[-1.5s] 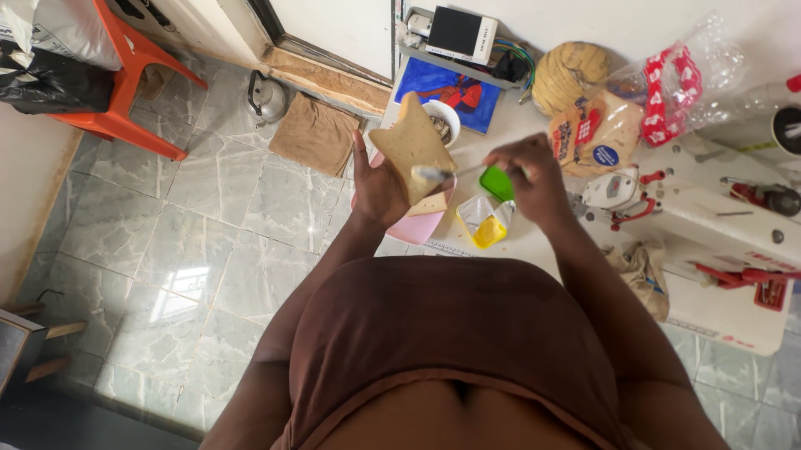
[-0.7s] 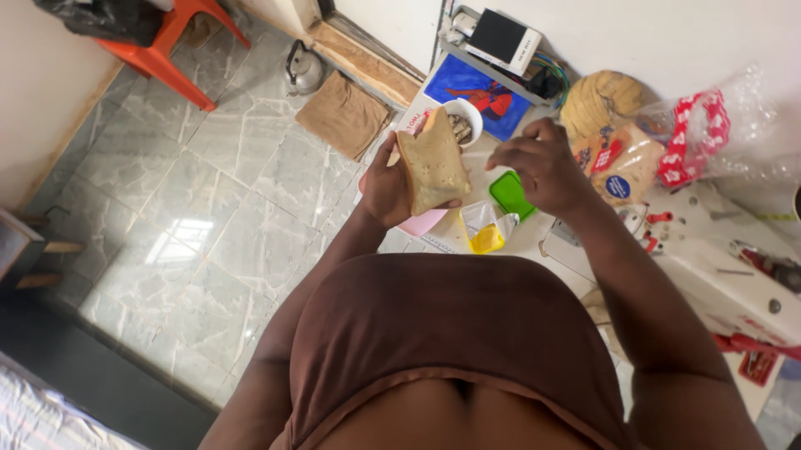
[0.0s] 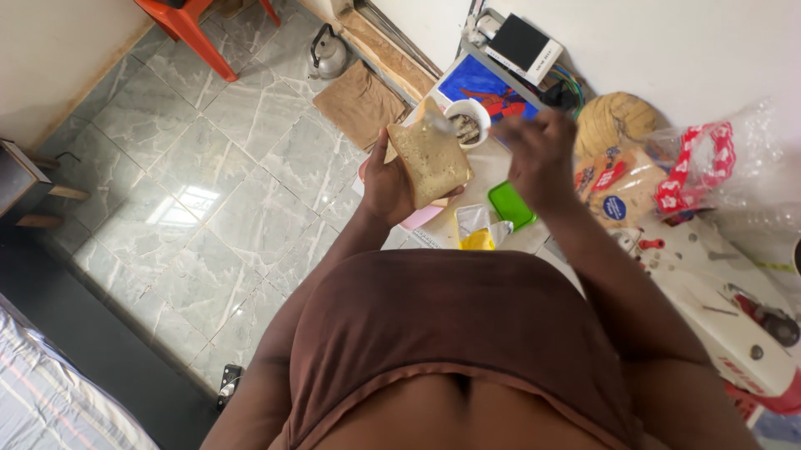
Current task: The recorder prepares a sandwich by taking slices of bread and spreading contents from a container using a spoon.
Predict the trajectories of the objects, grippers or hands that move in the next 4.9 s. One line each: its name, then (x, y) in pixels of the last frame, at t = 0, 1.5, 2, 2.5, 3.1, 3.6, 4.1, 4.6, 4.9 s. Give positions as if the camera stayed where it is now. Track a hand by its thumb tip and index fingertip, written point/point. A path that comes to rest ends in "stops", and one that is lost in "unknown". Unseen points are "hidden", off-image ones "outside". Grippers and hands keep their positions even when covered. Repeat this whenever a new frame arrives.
metal spoon: (468, 126) (473, 138) (479, 146) (524, 213) (570, 276) (567, 267) (571, 266) (565, 267) (566, 258)
slice of bread: (429, 156) (435, 142) (439, 156) (418, 178) (435, 179) (445, 172) (423, 157) stops
slice of bread: (494, 194) (494, 194) (494, 194) (494, 194) (494, 194) (494, 194) (494, 194) (494, 194) (489, 177)
left hand: (379, 130)/(442, 129) (387, 120)/(447, 120) (398, 119)/(458, 127) (399, 150)/(422, 159) (441, 186)/(424, 167) (464, 193)/(452, 168) (508, 238)/(510, 229) (469, 190)/(459, 179) (466, 180)/(452, 172)
right hand: (517, 142)/(492, 132) (520, 155)/(498, 142) (523, 166)/(501, 152) (558, 232)/(554, 226) (567, 292)/(575, 289) (572, 287)/(574, 280) (577, 279)/(577, 277) (579, 282)/(574, 282) (570, 278)/(571, 266)

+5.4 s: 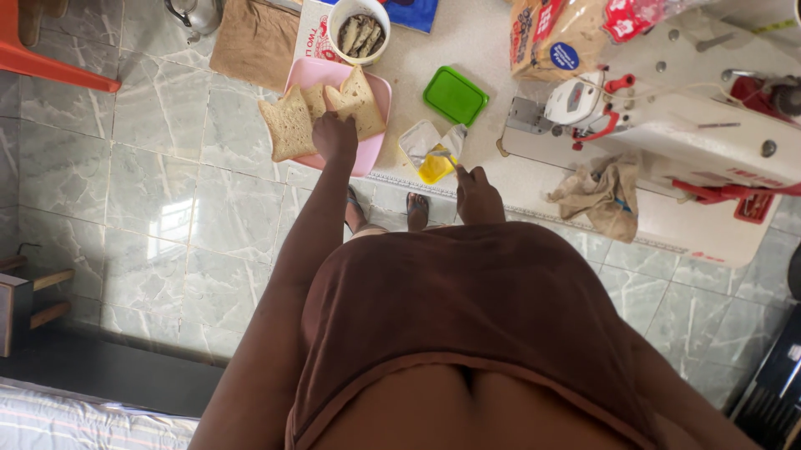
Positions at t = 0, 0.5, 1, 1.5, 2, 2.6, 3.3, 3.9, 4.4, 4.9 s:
metal spoon: (451, 161) (453, 164) (475, 187) (435, 154) (430, 124) (377, 99) (370, 126) (333, 94) (369, 139) (352, 48)
slice of bread: (357, 105) (363, 122) (348, 132) (355, 134) (335, 124) (289, 112) (296, 101) (319, 114) (306, 109) (307, 109)
pink plastic plate: (337, 116) (343, 121) (353, 73) stops
left hand: (352, 117)/(336, 117) (356, 125)/(340, 118) (335, 133)/(334, 130) (326, 132)/(355, 119) (286, 124)/(339, 86) (227, 127)/(301, 79) (234, 107)/(310, 68) (256, 103)/(321, 68) (253, 98)/(319, 73) (247, 98)/(316, 69)
right hand: (457, 183)/(456, 168) (462, 183)/(459, 172) (500, 197)/(499, 199) (448, 173)/(444, 168) (448, 142)/(441, 126) (414, 87)/(400, 84) (402, 118)/(387, 113) (384, 61)/(349, 83) (400, 107)/(386, 118) (402, 21)/(364, 41)

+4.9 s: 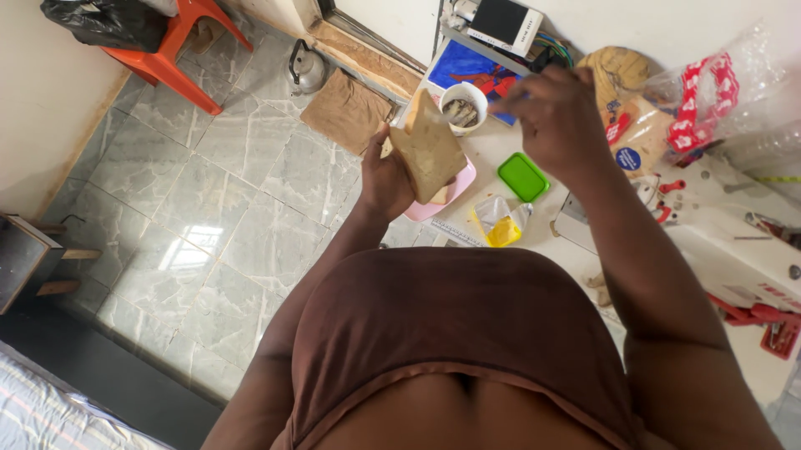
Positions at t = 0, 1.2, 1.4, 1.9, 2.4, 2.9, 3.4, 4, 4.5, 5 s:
metal spoon: (481, 116) (536, 182) (545, 223) (528, 229) (524, 221) (518, 227) (522, 222) (537, 199) (532, 188) (526, 169)
slice of bread: (427, 148) (454, 156) (456, 161) (462, 170) (459, 165) (465, 165) (465, 165) (465, 169) (476, 185) (474, 169)
left hand: (381, 126)/(437, 123) (411, 132)/(458, 126) (415, 139)/(458, 134) (423, 150)/(459, 143) (417, 148)/(455, 139) (426, 145)/(465, 136) (427, 144)/(465, 135) (425, 146)/(467, 138) (439, 152)/(483, 156) (436, 142)/(485, 157)
right hand: (525, 110)/(492, 114) (561, 194)/(559, 182) (556, 238)/(557, 228) (534, 242)/(533, 230) (533, 229)/(535, 223) (525, 235)/(526, 231) (528, 232)/(528, 228) (560, 213)/(548, 208) (541, 196)/(538, 188) (556, 165)/(548, 161)

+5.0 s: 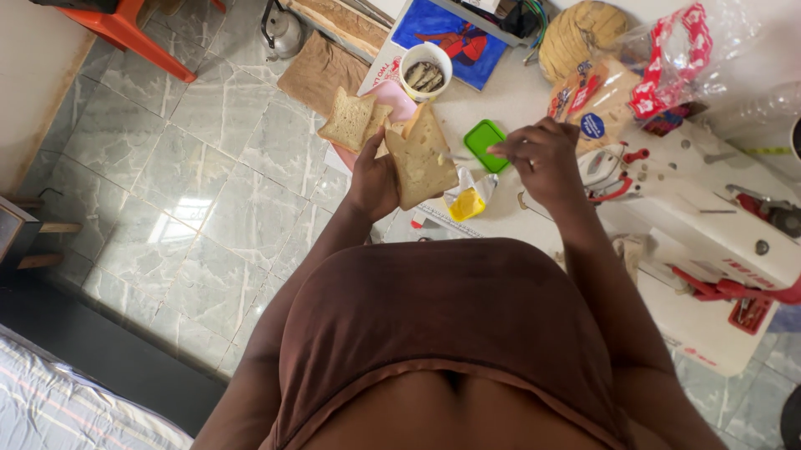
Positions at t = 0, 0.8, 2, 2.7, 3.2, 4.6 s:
metal spoon: (473, 157) (460, 144) (467, 166) (469, 160) (440, 169) (452, 127)
slice of bread: (421, 157) (424, 160) (403, 139) (403, 134) (382, 117) (425, 173)
left hand: (378, 130)/(434, 144) (380, 131)/(435, 137) (351, 128)/(398, 114) (352, 121)/(401, 107) (325, 112)/(381, 90) (392, 136)/(438, 144)
right hand: (504, 152)/(494, 148) (502, 135)/(490, 138) (502, 153)/(481, 157) (508, 155)/(488, 153) (473, 165)/(452, 167) (470, 132)/(468, 133)

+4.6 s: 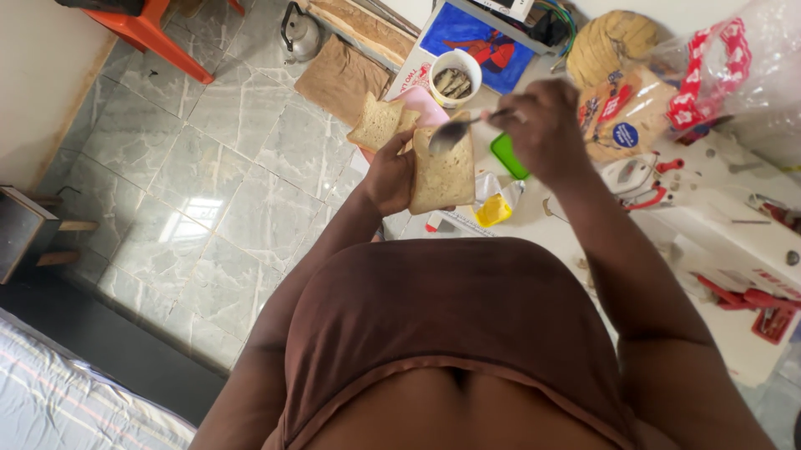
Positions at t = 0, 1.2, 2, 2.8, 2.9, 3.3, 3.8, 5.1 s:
metal spoon: (471, 122) (541, 199) (529, 208) (549, 153) (537, 152) (533, 149) (569, 108) (526, 135)
slice of bread: (442, 169) (451, 185) (469, 176) (484, 177) (492, 180) (493, 196) (490, 172) (473, 155)
left hand: (409, 131)/(455, 140) (431, 147)/(465, 159) (443, 143)/(478, 152) (450, 143)/(497, 153) (459, 144)/(509, 153) (462, 155)/(509, 165) (450, 141)/(500, 134) (445, 116)/(487, 129)
right hand: (489, 127)/(486, 128) (553, 214)/(554, 207) (555, 223)/(547, 213) (577, 173)/(574, 159) (563, 159)/(563, 151) (546, 142)/(548, 139) (572, 118)/(575, 114) (582, 124)/(557, 122)

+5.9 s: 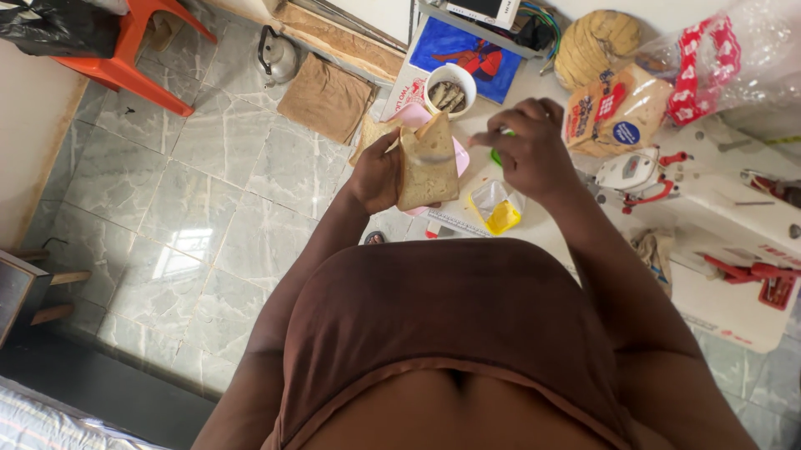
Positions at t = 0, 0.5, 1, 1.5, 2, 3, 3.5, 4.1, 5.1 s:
metal spoon: (456, 153) (451, 137) (443, 135) (433, 131) (431, 130) (442, 136) (444, 109) (411, 166) (489, 182)
slice of bread: (427, 164) (424, 164) (418, 163) (412, 163) (412, 162) (409, 149) (407, 150) (376, 125) (400, 163)
left hand: (396, 130)/(442, 141) (393, 131)/(437, 140) (394, 135)/(429, 142) (390, 140)/(416, 129) (384, 142)/(410, 126) (368, 132)/(403, 120) (363, 133)/(402, 123) (340, 130)/(372, 109) (373, 145)/(390, 146)
right hand: (496, 148)/(473, 149) (499, 134)/(469, 137) (482, 118)/(466, 122) (472, 113)/(458, 118) (465, 111)/(453, 117) (483, 135)/(457, 134) (489, 111)/(462, 110) (449, 152)/(427, 154) (514, 191)/(502, 181)

